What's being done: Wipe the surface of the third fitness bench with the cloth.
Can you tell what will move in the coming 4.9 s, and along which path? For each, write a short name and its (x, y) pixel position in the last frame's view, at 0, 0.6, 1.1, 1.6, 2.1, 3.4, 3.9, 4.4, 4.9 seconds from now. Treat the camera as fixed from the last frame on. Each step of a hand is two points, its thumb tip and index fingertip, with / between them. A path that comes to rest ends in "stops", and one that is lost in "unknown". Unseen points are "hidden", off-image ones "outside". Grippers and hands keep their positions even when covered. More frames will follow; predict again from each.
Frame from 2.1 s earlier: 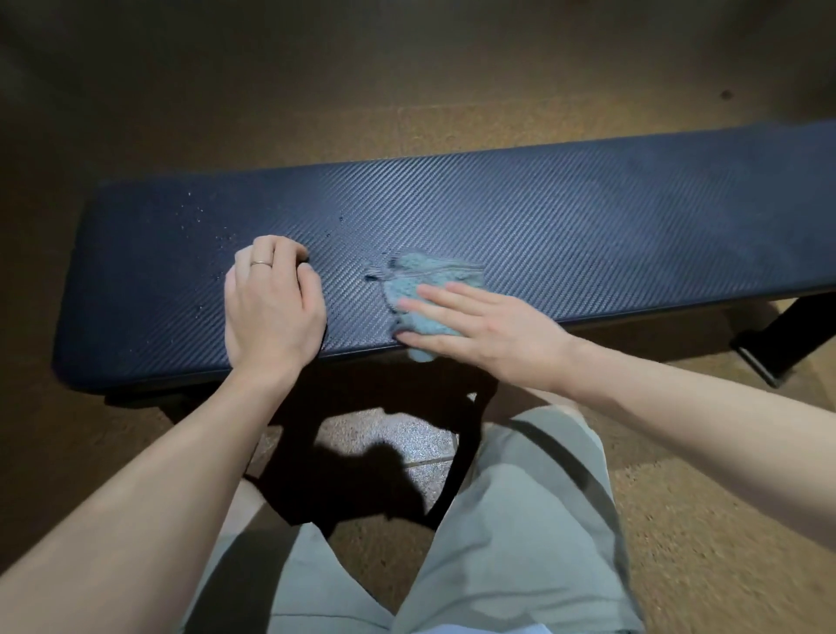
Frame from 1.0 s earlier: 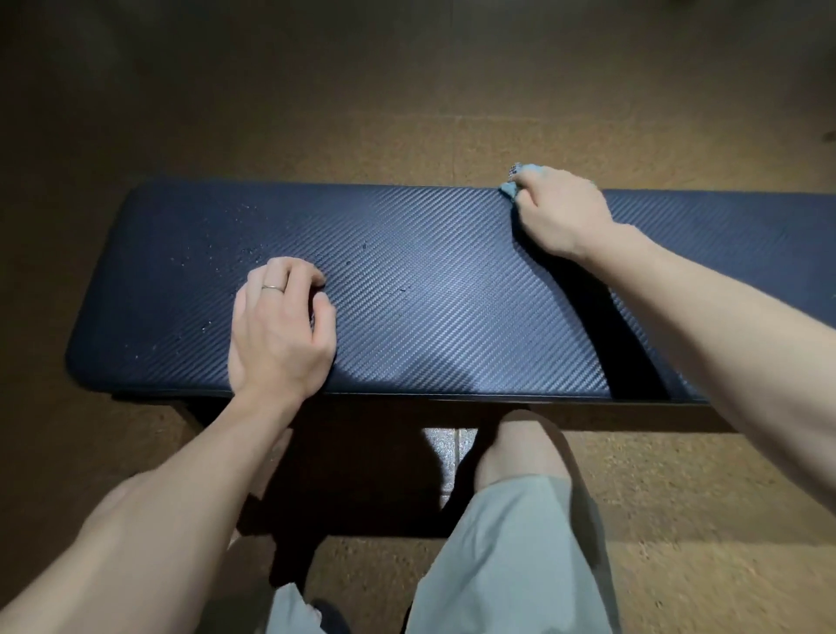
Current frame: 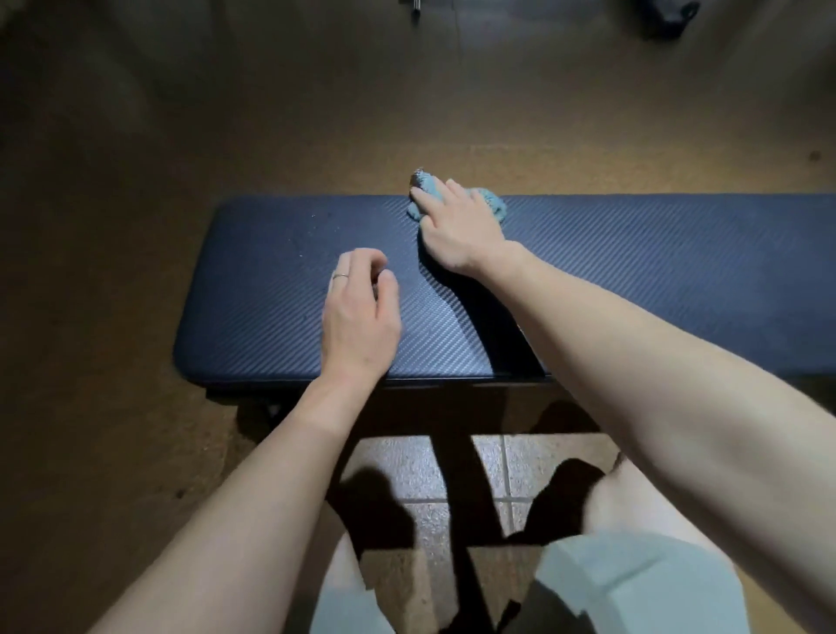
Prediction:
blue-green cleaning cloth: (447, 196) (437, 314) (412, 246) (390, 300) (343, 184) (364, 320) (389, 343) (323, 335) (395, 343)
left hand: (383, 273)/(385, 271) (320, 290)/(312, 272) (320, 292)/(312, 268) (307, 286)/(310, 271) (302, 284)/(305, 277) (296, 282)/(304, 281) (275, 289)/(285, 283) (238, 279)/(254, 279) (203, 274)/(204, 255)
right hand: (429, 215)/(417, 189) (406, 362)/(393, 313) (378, 282)/(376, 243) (361, 347)/(349, 307) (332, 192)/(342, 209) (347, 363)/(332, 305) (420, 390)/(353, 356) (353, 377)/(287, 369) (395, 406)/(352, 364)

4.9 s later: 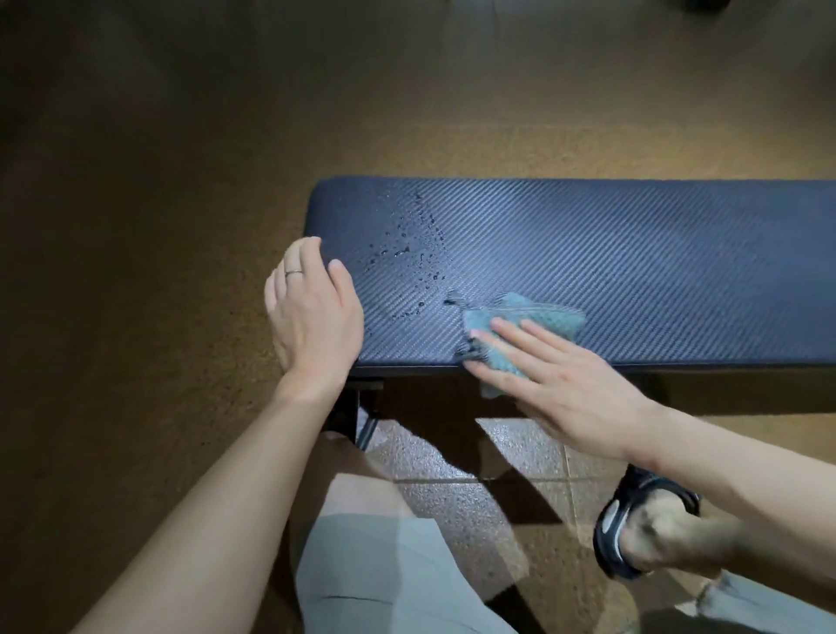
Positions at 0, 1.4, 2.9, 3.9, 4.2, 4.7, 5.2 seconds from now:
blue-green cleaning cloth: (515, 329) (360, 201) (417, 201) (341, 308) (341, 309) (400, 342) (419, 338)
left hand: (324, 259)/(316, 240) (324, 262)/(312, 247) (328, 265)/(313, 246) (278, 266)/(309, 257) (296, 304)/(323, 299) (287, 302)/(306, 282) (291, 298)/(306, 278)
right hand: (514, 391)/(471, 351) (352, 188)/(342, 169) (423, 180)/(432, 187) (380, 382)/(321, 326) (375, 378)/(321, 342) (438, 388)/(402, 375) (440, 394)/(409, 383)

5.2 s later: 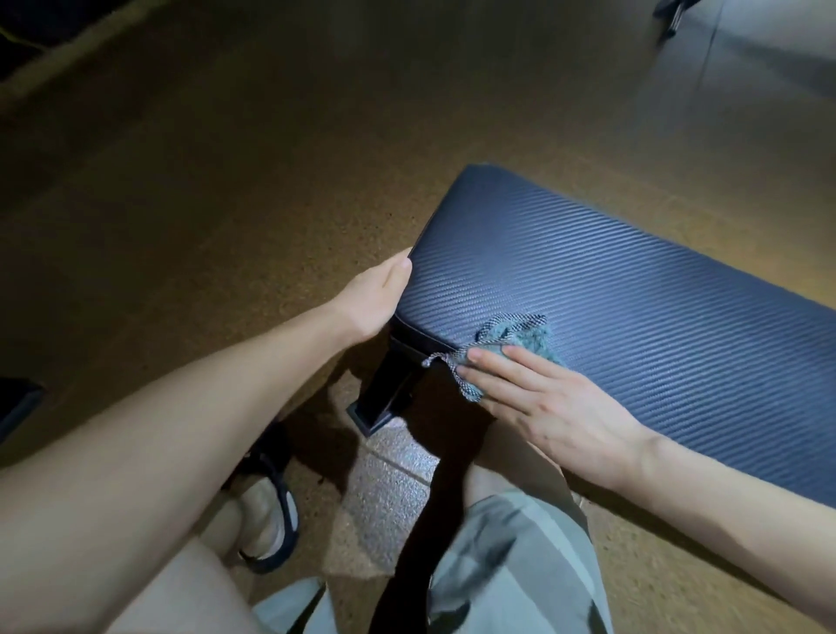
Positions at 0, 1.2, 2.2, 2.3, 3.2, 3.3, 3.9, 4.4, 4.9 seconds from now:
blue-green cleaning cloth: (503, 342) (477, 167) (445, 215) (431, 239) (405, 250) (406, 251) (406, 246) (434, 195) (376, 107)
left hand: (406, 251)/(423, 242) (400, 254)/(413, 244) (400, 322)/(389, 300) (395, 334)/(389, 308) (388, 366)/(373, 292) (401, 366)/(380, 285) (386, 366)/(375, 285) (442, 308)/(416, 268) (348, 108)/(310, 21)
right hand: (499, 403)/(471, 379) (442, 175)/(455, 194) (401, 250)/(401, 257) (390, 283)/(390, 290) (382, 317)/(388, 322) (378, 318)/(384, 318) (383, 313)/(383, 312) (438, 166)/(453, 188) (385, 39)/(369, 106)

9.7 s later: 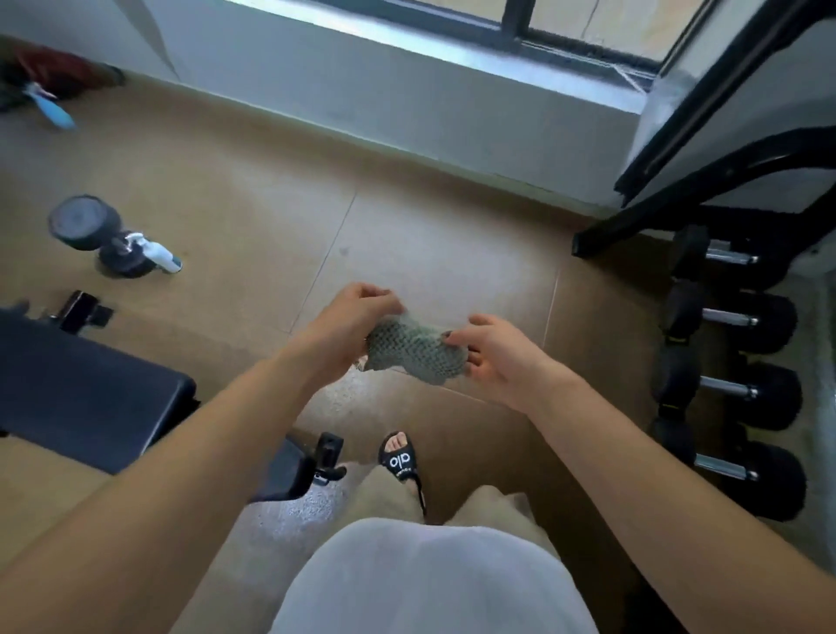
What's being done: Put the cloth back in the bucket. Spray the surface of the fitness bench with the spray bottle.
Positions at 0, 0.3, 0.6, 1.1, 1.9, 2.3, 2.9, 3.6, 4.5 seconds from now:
blue-green cleaning cloth: (414, 349) (355, 242) (297, 159) (138, 94) (55, 172) (82, 221) stops
white spray bottle with teal label: (158, 255) (158, 255) (158, 255) (158, 255) (158, 255) (158, 255) (161, 252) (112, 257) (52, 283)
left hand: (405, 310)/(392, 305) (338, 234)/(314, 194) (277, 160)/(264, 140) (119, 98)/(111, 100) (25, 170)/(26, 177) (64, 229)/(53, 232) (131, 233)/(129, 240) (85, 237)/(69, 240) (5, 310)/outside
right hand: (440, 341)/(460, 319) (361, 222)/(384, 197) (313, 151)/(307, 130) (144, 78)/(137, 66) (49, 156)/(41, 151) (77, 204)/(68, 202) (162, 244)/(138, 246) (92, 248)/(83, 252) outside

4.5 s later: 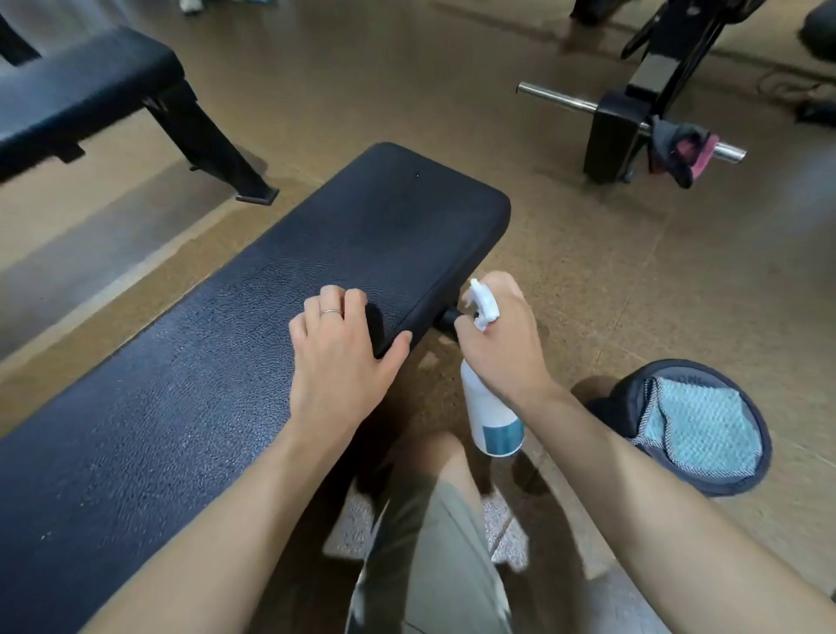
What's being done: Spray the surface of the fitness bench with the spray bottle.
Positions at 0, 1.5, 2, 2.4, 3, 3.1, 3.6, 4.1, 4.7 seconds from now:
white spray bottle with teal label: (490, 392) (441, 476) (391, 570) outside outside outside outside outside outside
left hand: (402, 334)/(359, 316) (233, 448)/(208, 481) (89, 622)/outside outside outside outside outside outside outside
right hand: (472, 322)/(473, 313) (387, 425)/(408, 423) (301, 550)/(313, 553) outside outside outside outside outside outside

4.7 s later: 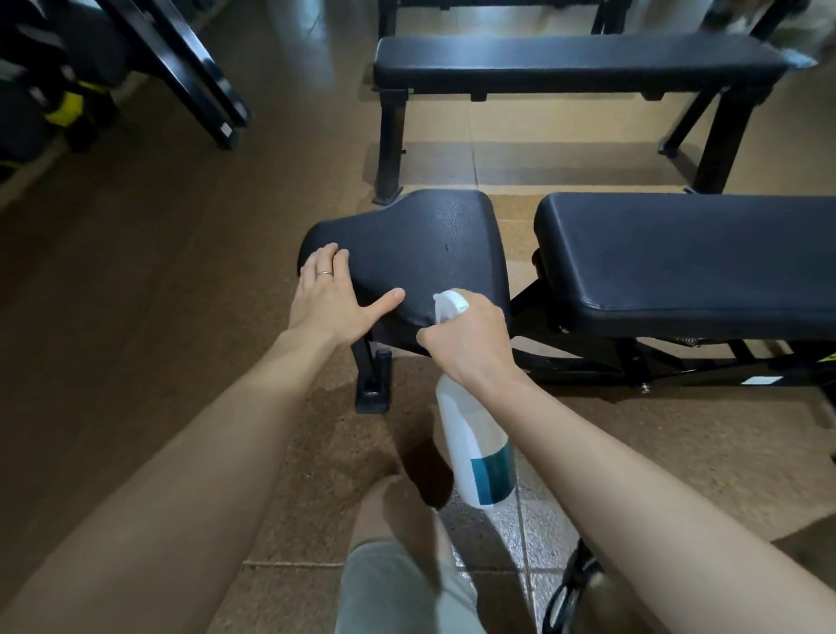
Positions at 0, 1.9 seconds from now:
white spray bottle with teal label: (472, 421) outside
left hand: (399, 288)/(339, 249) outside
right hand: (430, 332)/(439, 322) outside

